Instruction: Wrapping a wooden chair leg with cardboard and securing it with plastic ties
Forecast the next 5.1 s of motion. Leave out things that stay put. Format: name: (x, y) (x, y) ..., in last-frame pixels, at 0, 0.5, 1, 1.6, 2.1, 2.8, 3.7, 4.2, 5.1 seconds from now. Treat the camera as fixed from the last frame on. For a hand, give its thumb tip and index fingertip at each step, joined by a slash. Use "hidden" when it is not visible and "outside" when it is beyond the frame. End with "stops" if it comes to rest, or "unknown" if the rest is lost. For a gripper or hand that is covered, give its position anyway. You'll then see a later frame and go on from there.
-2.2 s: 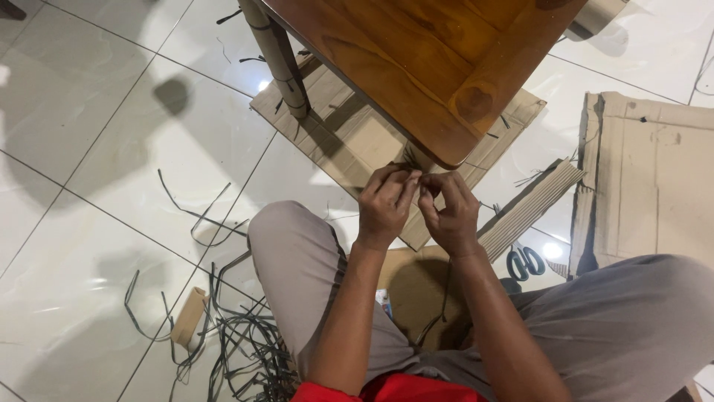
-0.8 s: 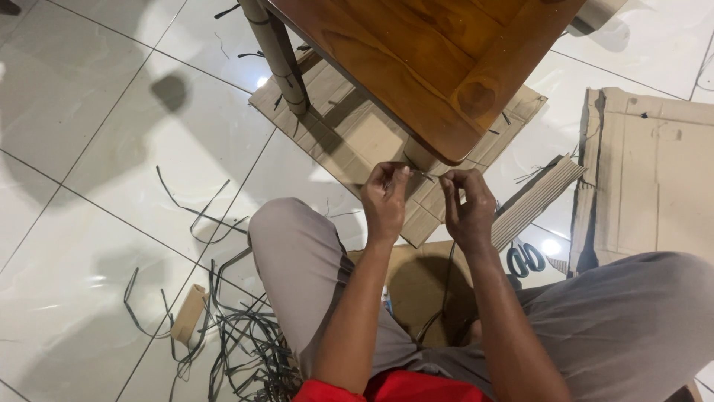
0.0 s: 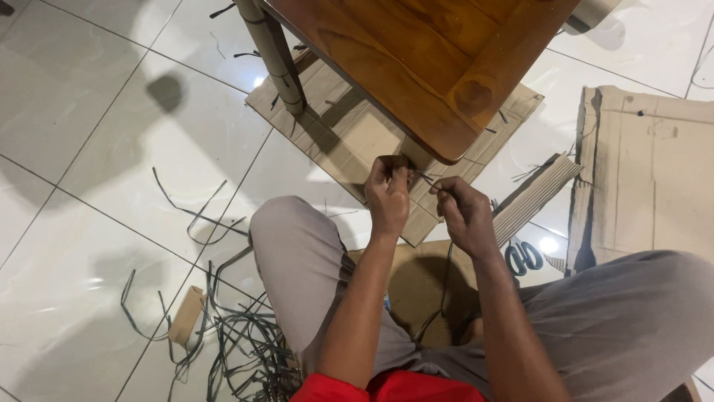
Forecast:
bunch of long black plastic strips: (225, 305) (225, 305) (225, 305) (225, 305) (225, 305) hidden (200, 330) (204, 325) (240, 279)
left hand: (400, 162)/(406, 169) (396, 166)/(397, 155) (400, 173)/(397, 162) (391, 176)/(392, 162) (387, 200)/(383, 196) (357, 236)/(352, 232) (275, 287)/(275, 288) (278, 300)/(244, 322) (276, 262)/(282, 256)
right hand: (442, 193)/(432, 191) (477, 182)/(470, 171) (419, 200)/(429, 172) (404, 189)/(427, 158) (409, 220)/(424, 208) (367, 259)/(370, 250) (324, 287)/(324, 279) (320, 288)/(321, 279) (315, 271)/(319, 264)

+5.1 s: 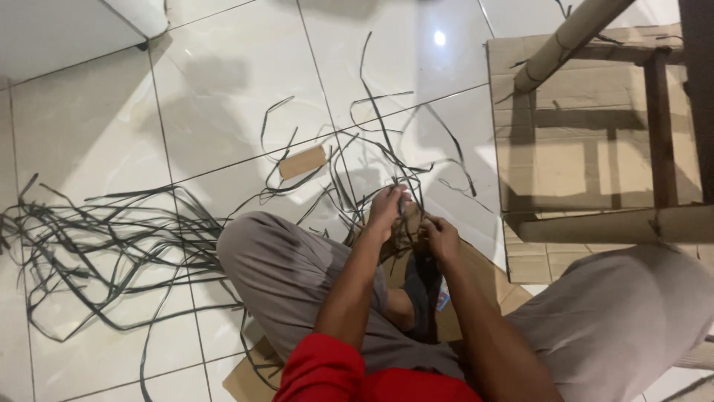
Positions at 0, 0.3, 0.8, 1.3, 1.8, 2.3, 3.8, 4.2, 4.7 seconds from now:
short black plastic tie: hidden hidden hidden (414, 215) (435, 223) (459, 220) (580, 221) (572, 202) (564, 232)
bunch of long black plastic strips: (385, 179) (382, 180) (393, 155) stops
left hand: (399, 188)/(404, 187) (396, 205)/(395, 200) (409, 217)/(408, 209) (411, 214)/(414, 211) (432, 232)/(434, 226) (464, 213)/(459, 212) (569, 201)/(586, 199) (564, 199)/(559, 195) (550, 224)/(546, 223)
right hand: (420, 222)/(423, 219) (424, 225)/(428, 222) (430, 227)/(429, 222) (422, 230)/(423, 225) (445, 212)/(445, 210) (469, 214)/(467, 214) (603, 236)/(587, 243) (622, 239)/(609, 239) (583, 252)/(573, 252)

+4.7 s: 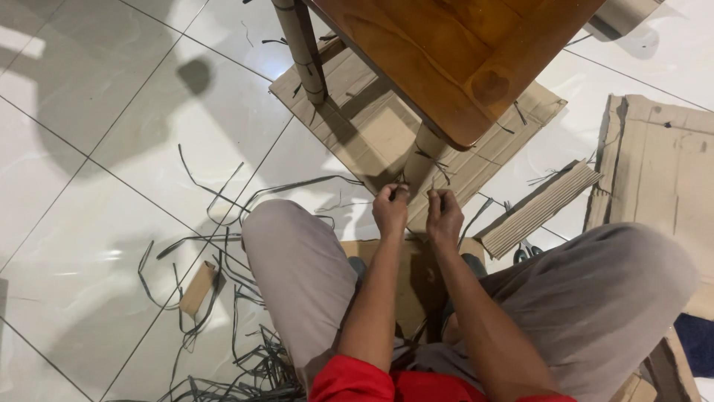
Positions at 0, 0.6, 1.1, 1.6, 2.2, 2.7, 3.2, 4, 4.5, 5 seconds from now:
left hand: (404, 188)/(404, 189) (415, 193)/(413, 194) (414, 202)/(411, 197) (406, 210)/(406, 197) (406, 204)/(406, 195) (411, 189)/(404, 193) (416, 187)/(413, 188) (409, 196)/(408, 193) (399, 191)/(405, 192) (404, 196)/(411, 193)
right hand: (433, 194)/(430, 198) (411, 207)/(409, 209) (432, 198)/(425, 203) (416, 194)/(418, 196) (415, 203)/(413, 193) (416, 202)/(417, 198) (418, 197)/(417, 200) (419, 201)/(416, 194) (435, 195)/(430, 190) (430, 202)/(422, 192)

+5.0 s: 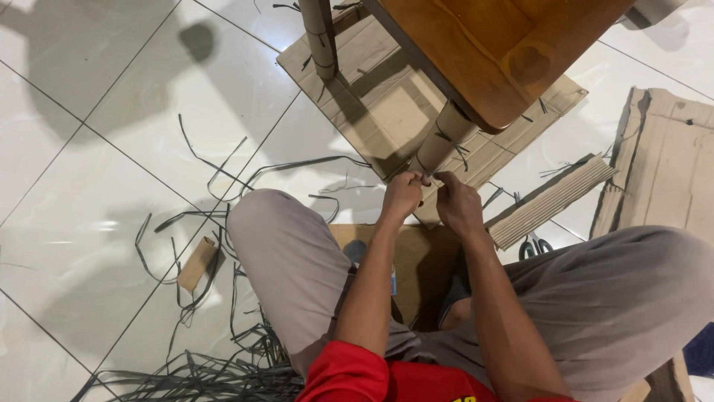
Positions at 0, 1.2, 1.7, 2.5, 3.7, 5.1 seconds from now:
left hand: (418, 181)/(425, 178) (417, 183)/(417, 179) (420, 185)/(418, 182) (412, 188)/(421, 176) (428, 172)/(425, 172) (430, 169)/(427, 171)
right hand: (445, 188)/(438, 178) (447, 187)/(437, 186) (443, 191)/(437, 188) (444, 188)/(439, 178) (434, 175)/(434, 174) (432, 173)/(433, 173)

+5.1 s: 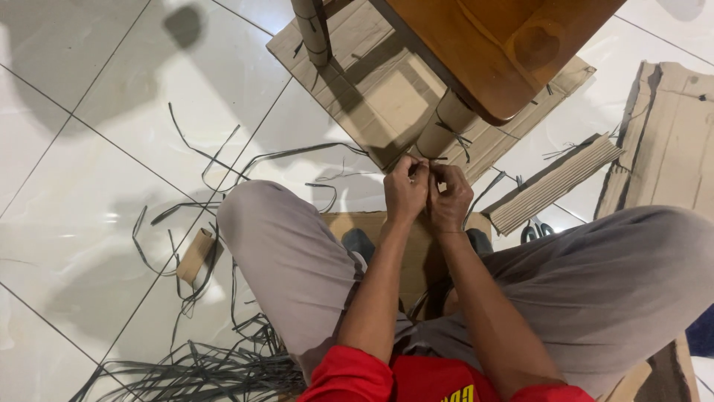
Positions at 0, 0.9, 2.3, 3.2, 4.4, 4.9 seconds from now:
short black plastic tie: (430, 160) (428, 159) (432, 160) (428, 162) (438, 172) (438, 172)
left hand: (426, 165)/(424, 167) (417, 171)/(427, 166) (423, 165)/(425, 164) (422, 158)/(421, 162) (366, 199)/(360, 194) (351, 215)/(338, 204)
right hand: (428, 169)/(429, 169) (430, 166)/(432, 165) (435, 166)/(436, 171) (442, 166)/(438, 181) (411, 206)/(412, 213) (393, 212)/(394, 219)

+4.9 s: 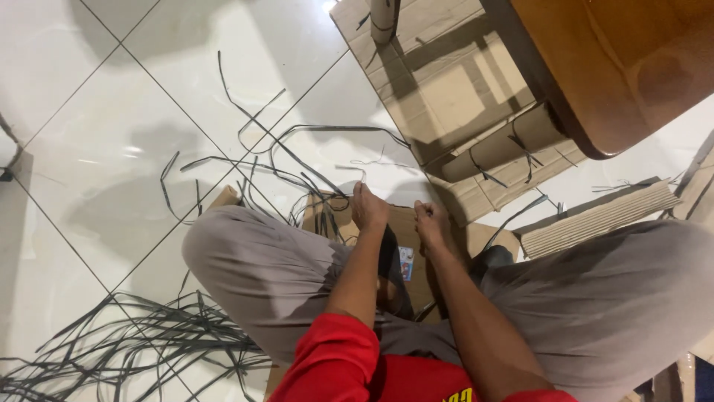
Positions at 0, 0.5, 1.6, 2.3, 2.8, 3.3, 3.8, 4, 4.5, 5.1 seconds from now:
short black plastic tie: (354, 170) (425, 178) (450, 186) (413, 146) (438, 155) (455, 158) (444, 165) (441, 176) (443, 194) (441, 200)
left hand: (375, 199)/(364, 185) (437, 178)/(436, 169) (453, 170)/(446, 169) (419, 145)/(416, 145) (441, 150)/(443, 145) (470, 136)/(464, 137) (430, 142)/(435, 142) (432, 175)/(424, 176) (446, 191)/(440, 190) (449, 201)/(442, 197)
right hand: (418, 203)/(417, 211) (427, 194)/(428, 179) (455, 192)/(452, 199) (507, 209)/(500, 208) (508, 183)/(503, 184) (482, 177)/(479, 165) (485, 171)/(482, 160) (490, 172)/(483, 183) (454, 204)/(452, 204) (443, 212)/(441, 210)

